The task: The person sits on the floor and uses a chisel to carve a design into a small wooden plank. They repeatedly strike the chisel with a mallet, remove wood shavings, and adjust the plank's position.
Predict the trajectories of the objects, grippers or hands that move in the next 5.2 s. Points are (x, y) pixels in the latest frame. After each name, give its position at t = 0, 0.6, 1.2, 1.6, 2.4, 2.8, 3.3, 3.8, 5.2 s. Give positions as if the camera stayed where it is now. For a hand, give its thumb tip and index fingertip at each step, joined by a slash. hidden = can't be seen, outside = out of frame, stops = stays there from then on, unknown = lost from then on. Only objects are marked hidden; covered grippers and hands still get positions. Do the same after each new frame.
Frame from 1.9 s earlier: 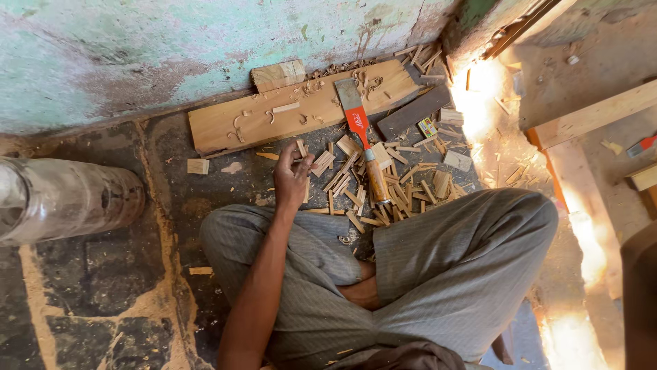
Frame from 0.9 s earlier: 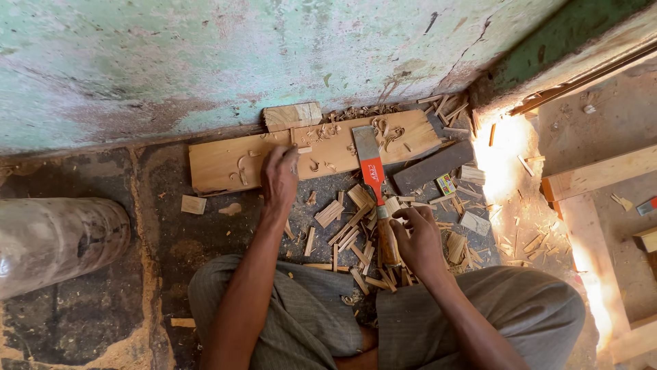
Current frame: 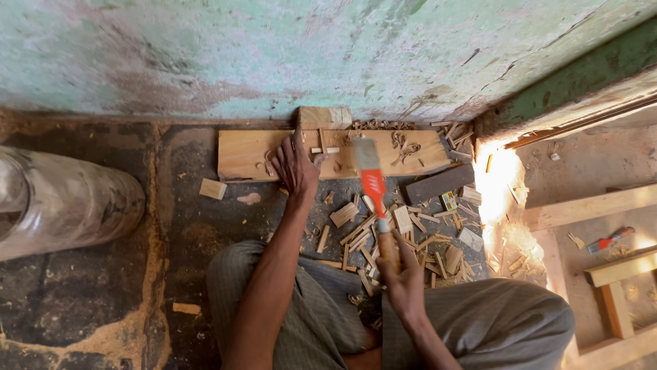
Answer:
wide chisel with red blade and wooden handle: (379, 206) (346, 210) (347, 205) (347, 206) (349, 212) (347, 206) (382, 208) (381, 204) (346, 192)
left hand: (326, 157)/(295, 127) (309, 159)/(292, 126) (306, 160)/(290, 127) (307, 156)/(289, 124) (310, 154)/(290, 123) (305, 158)/(290, 123) (326, 156)/(326, 137) (325, 157)/(320, 141) (307, 163)/(290, 124)
right hand: (379, 259)/(392, 234) (358, 249)/(362, 236) (354, 248)/(356, 233) (355, 244)/(359, 229) (350, 238)/(355, 226) (348, 231)/(352, 216) (371, 247)/(385, 224) (371, 251)/(384, 229) (349, 228)/(352, 216)

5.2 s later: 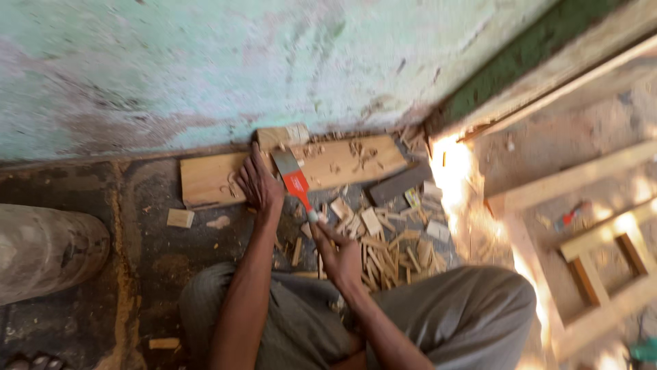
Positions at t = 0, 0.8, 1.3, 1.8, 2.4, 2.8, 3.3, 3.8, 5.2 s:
wide chisel with red blade and wooden handle: (306, 202) (341, 209) (335, 214) (329, 209) (318, 225) (309, 216) (309, 214) (300, 207) (310, 213)
small thin wooden stick: (273, 161) (283, 160) (280, 157) (284, 161) (287, 160) (283, 156) (283, 154) hidden (281, 156)
left hand: (274, 182)/(252, 146) (285, 172)/(272, 156) (289, 177)/(288, 166) (286, 175)/(264, 149) (274, 180)/(253, 148) (274, 173)/(245, 147) (275, 174)/(244, 148) (267, 178)/(244, 151) (280, 178)/(255, 151)
right hand: (318, 238)/(321, 226) (349, 248)/(353, 232) (338, 253)/(347, 234) (333, 260)/(340, 236) (333, 268)/(332, 256) (324, 262)/(326, 248) (322, 253)/(328, 244) (310, 238)/(312, 224) (323, 255)/(323, 238)

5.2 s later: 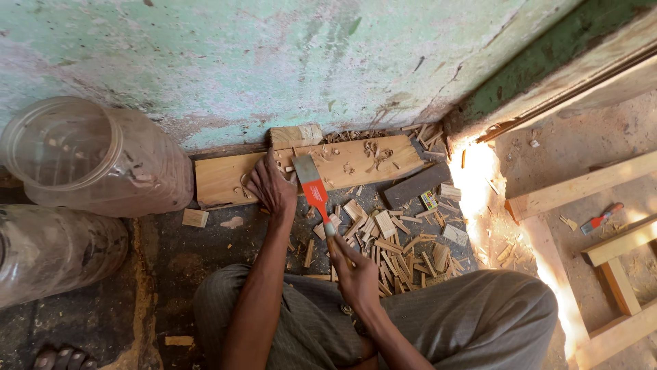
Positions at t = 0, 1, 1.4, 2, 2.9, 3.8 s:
wide chisel with red blade and wooden handle: (323, 213) (321, 210) (315, 204) (352, 214) (321, 206) (319, 200)
small thin wooden stick: (295, 154) (296, 151) hidden hidden (386, 153) hidden
left hand: (293, 176)/(269, 149) (286, 177)/(266, 149) (280, 179)/(266, 151) (295, 171)/(292, 150) (407, 147)/(385, 132) (104, 321)/(148, 315)
right hand: (336, 255)/(336, 238) (333, 249)/(333, 234) (327, 244)/(327, 231) (352, 255)/(362, 234) (316, 245)/(325, 230) (311, 234)/(316, 223)

